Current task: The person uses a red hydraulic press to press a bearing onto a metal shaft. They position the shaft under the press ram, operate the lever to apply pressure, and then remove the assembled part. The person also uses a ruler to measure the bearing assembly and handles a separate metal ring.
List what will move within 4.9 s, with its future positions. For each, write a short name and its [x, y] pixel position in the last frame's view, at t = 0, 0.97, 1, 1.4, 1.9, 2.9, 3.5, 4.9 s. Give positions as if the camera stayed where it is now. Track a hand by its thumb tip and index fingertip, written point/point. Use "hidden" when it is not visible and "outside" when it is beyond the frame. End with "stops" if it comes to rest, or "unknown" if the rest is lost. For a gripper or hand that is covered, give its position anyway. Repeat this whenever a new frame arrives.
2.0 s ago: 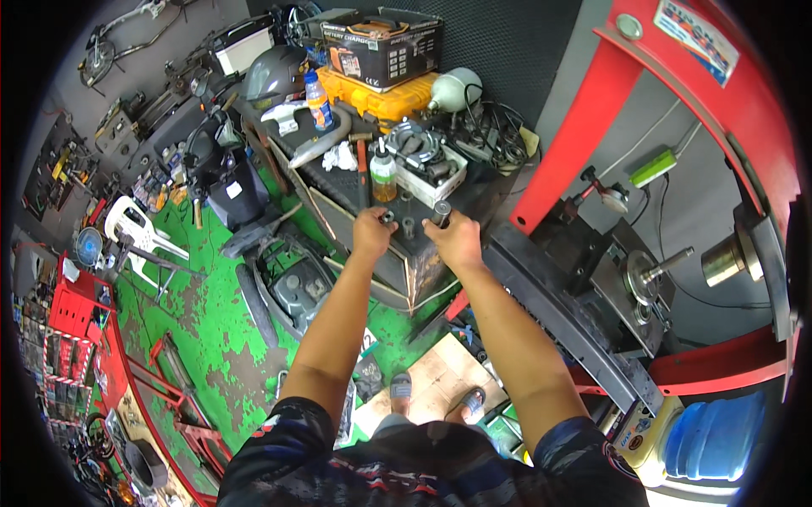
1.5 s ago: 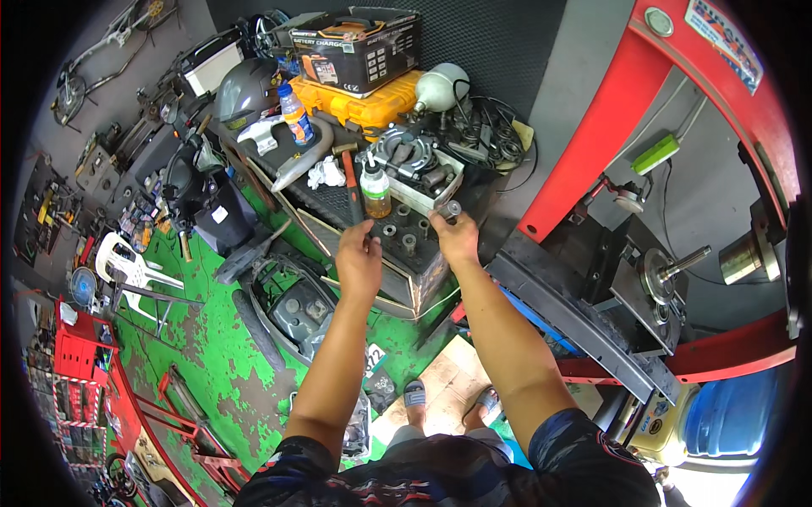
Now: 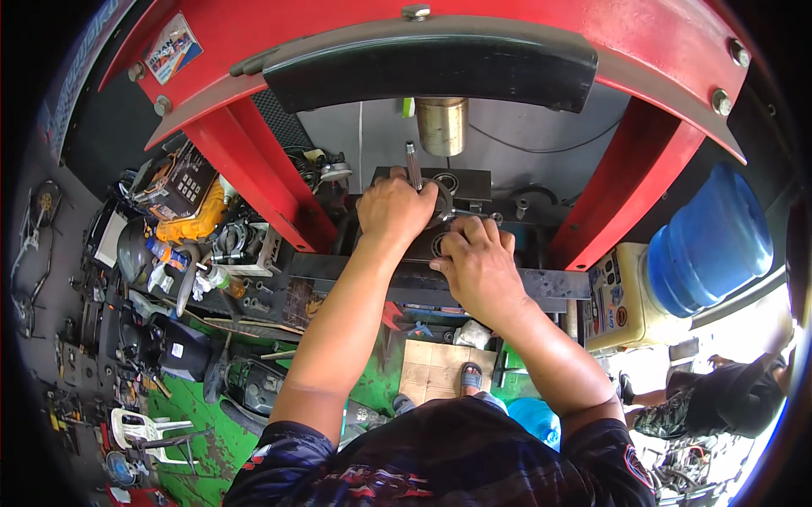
steel crankshaft with connecting rod: [426, 196] [414, 204] [412, 205] [421, 203] [420, 204] [334, 280] [296, 330] [315, 364]
flat dark steel plate: [419, 246] [419, 246] [419, 246] [419, 246] [425, 256] [493, 223] [413, 232] [380, 273]
metal bearing ring: [443, 245] [501, 269] [503, 269] [524, 278] stops
small steel cylinder pin: hidden [494, 190] [502, 197] [523, 209] [523, 209] hidden hidden hidden
left hand: [428, 184]/[398, 181] [421, 182]/[399, 181] [419, 186]/[396, 184] [423, 185]/[402, 182] [420, 184]/[400, 182] [284, 259]/[305, 236] [250, 321]/[266, 299] [285, 330]/[308, 327]
right hand: [441, 262]/[453, 249] [488, 203]/[497, 188] [500, 213]/[511, 200] [509, 292]/[529, 266] [447, 280]/[453, 249] [512, 277]/[547, 251] [440, 268]/[454, 231] [272, 336]/[290, 323]

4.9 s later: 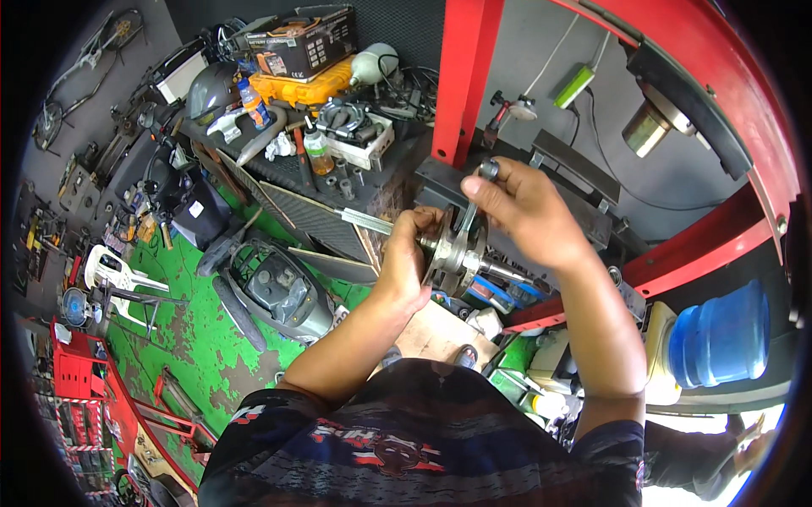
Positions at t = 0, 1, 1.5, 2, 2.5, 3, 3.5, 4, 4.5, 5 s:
steel crankshaft with connecting rod: [457, 253] [443, 243] [439, 245] [439, 244] [441, 246] [437, 248] [429, 248] [411, 226] [409, 224] [415, 225]
left hand: [420, 212]/[446, 220] [408, 219]/[441, 209] [403, 219]/[434, 209] [401, 215]/[432, 210] [401, 219]/[433, 209] [402, 219]/[435, 208] [389, 218]/[413, 215] [366, 201]/[393, 184] [390, 194]/[431, 191] [412, 195]/[448, 193]
right hand: [461, 199]/[474, 199] [452, 259]/[452, 203] [447, 263]/[449, 211] [446, 262]/[446, 202] [450, 265]/[449, 197] [441, 272]/[445, 204] [436, 274]/[428, 210] [495, 276]/[510, 218] [452, 248]/[462, 207] [427, 306]/[446, 255]

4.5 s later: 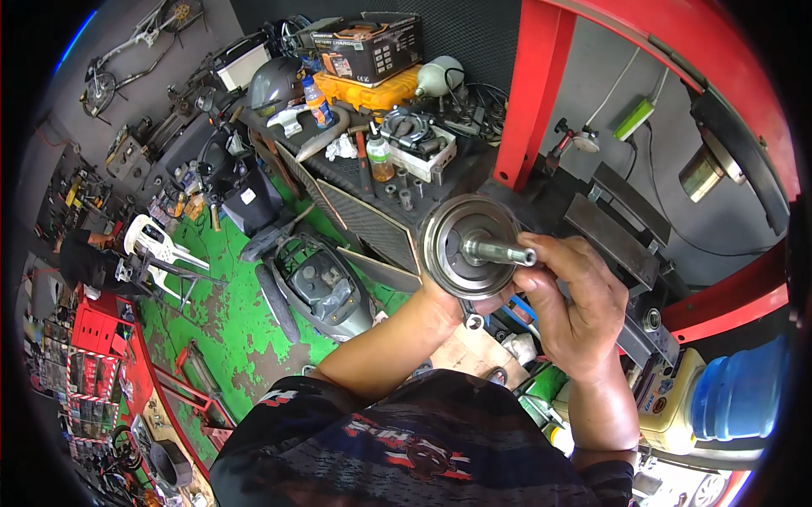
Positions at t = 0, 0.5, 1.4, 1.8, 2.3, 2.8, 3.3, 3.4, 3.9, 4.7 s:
steel crankshaft with connecting rod: [472, 247] [476, 248] [486, 252] [486, 249] [489, 236] [493, 236] [513, 265] [521, 267] [533, 263] [554, 257]
left hand: [454, 212]/[496, 216] [476, 217]/[511, 219] [479, 212]/[517, 208] [475, 216]/[499, 210] [448, 204]/[482, 192] [456, 206]/[469, 194] [524, 232]/[503, 219] [536, 228]/[510, 223] [506, 220]/[505, 197] [527, 309]/[545, 247]
right hand: [515, 279]/[531, 240] [482, 333]/[508, 286] [445, 367]/[474, 276] [455, 354]/[490, 247] [499, 333]/[518, 254] [542, 284]/[568, 227] [502, 324]/[510, 264] [503, 320]/[511, 263] [541, 302]/[521, 253] [555, 305]/[540, 249]

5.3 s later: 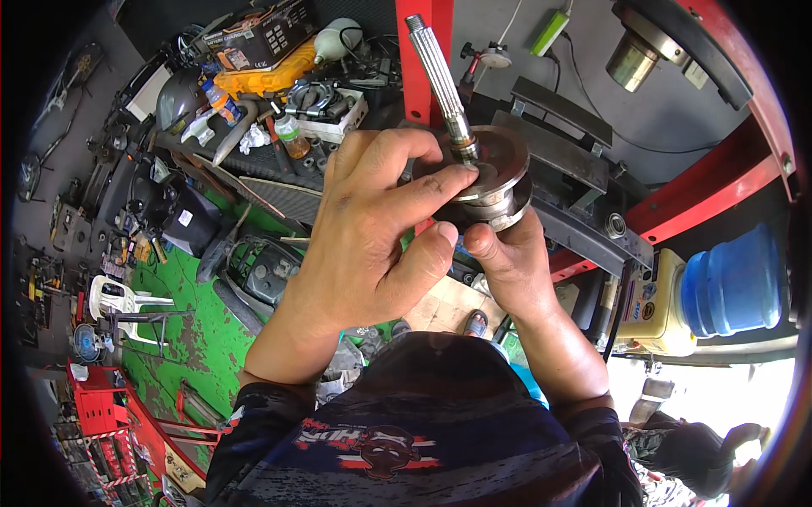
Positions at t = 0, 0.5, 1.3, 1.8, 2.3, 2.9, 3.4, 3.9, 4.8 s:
steel crankshaft with connecting rod: [480, 177] [481, 179] [429, 165] [391, 111] [358, 106] [416, 151] [389, 175] [324, 283] [277, 306]
left hand: [450, 242]/[458, 170] [438, 246]/[447, 176] [386, 113]/[437, 116] [339, 94]/[384, 75] [307, 97]/[347, 74] [380, 116]/[429, 128] [357, 146]/[406, 152] [289, 270]/[325, 252] [281, 295]/[283, 282]
right hand: [478, 239]/[465, 174] [471, 241]/[465, 174] [422, 245]/[467, 155] [429, 192]/[453, 170] [395, 239]/[411, 189] [406, 91]/[405, 63] [414, 293]/[392, 272] [420, 257]/[419, 239] unknown

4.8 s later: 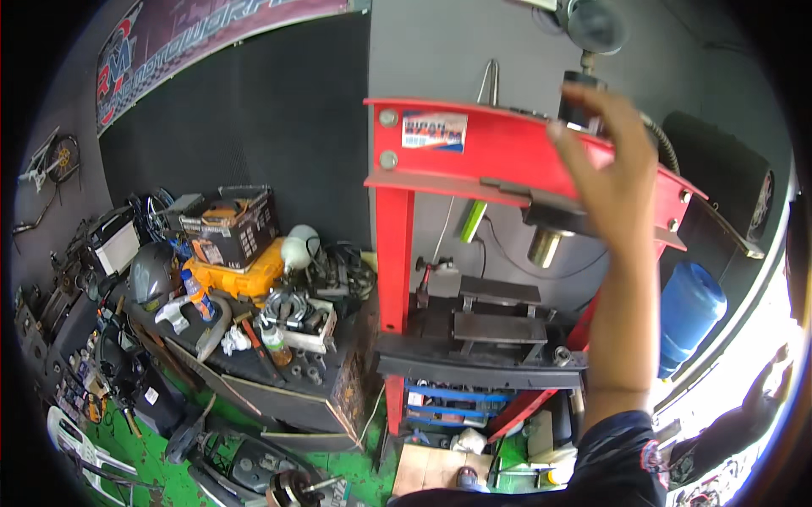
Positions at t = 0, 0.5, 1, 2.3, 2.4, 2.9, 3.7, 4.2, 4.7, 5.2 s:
steel crankshaft with connecting rod: [293, 491] [309, 482] [298, 499] outside outside outside [347, 424] [380, 402] [382, 403] [376, 408]
metal try square ruler: hidden hidden hidden hidden hidden hidden [336, 382] [376, 349] [372, 349] [366, 353]
left hand: [295, 482]/[295, 470] [275, 467]/[294, 456] [269, 488]/[290, 474] outside outside outside [300, 408]/[330, 392] [336, 382]/[373, 377] [337, 382]/[375, 377] [331, 385]/[371, 380]
right hand: [557, 137]/[567, 100] [559, 117]/[555, 105] [488, 253]/[477, 232] [330, 290]/[335, 289] [344, 288]/[347, 286] [345, 287]/[353, 279] [349, 365]/[350, 309] [391, 335]/[391, 282] [389, 333]/[388, 282] [383, 338]/[383, 287]

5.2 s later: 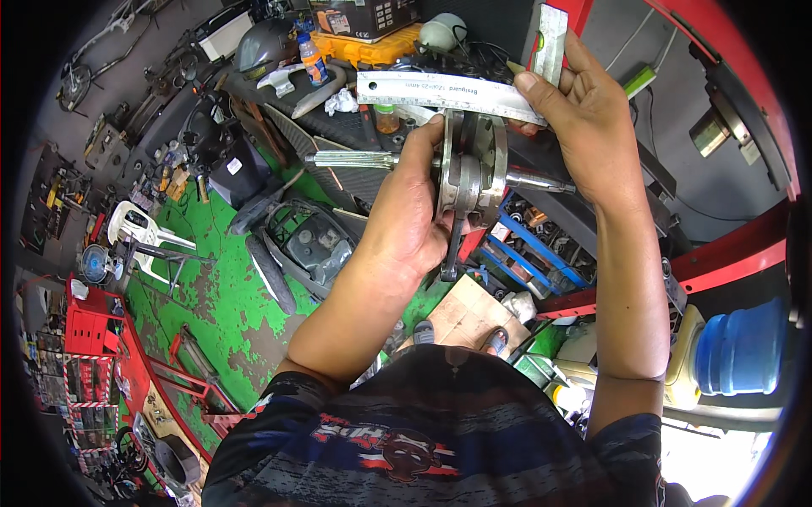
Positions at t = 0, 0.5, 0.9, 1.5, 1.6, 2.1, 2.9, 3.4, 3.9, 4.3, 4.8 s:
steel crankshaft with connecting rod: [471, 171] [470, 171] [458, 165] [496, 109] [486, 106] [475, 135] [465, 126] [464, 130] [468, 130] [463, 136] [458, 124]
metal try square ruler: [486, 94] [486, 93] [510, 75] [583, 50] [583, 42] outside [491, 40] [490, 46] [496, 48] [522, 43] [499, 92]
left hand: [425, 118]/[477, 136] [425, 118]/[477, 137] [413, 116]/[457, 116] [429, 148]/[452, 34] [395, 74]/[460, 52] [408, 67]/[487, 79] [406, 63]/[483, 92] [408, 68]/[479, 92] [412, 68]/[485, 95] [408, 75]/[471, 96] [491, 139]/[403, 104]
right hand: [518, 74]/[531, 32] [519, 71]/[528, 31] [548, 73]/[561, 61] [622, 78]/[629, 72] [614, 70]/[630, 66] outside [528, 17]/outside [526, 23]/outside [533, 29]/outside [557, 46]/[558, 32] [534, 119]/[522, 116]

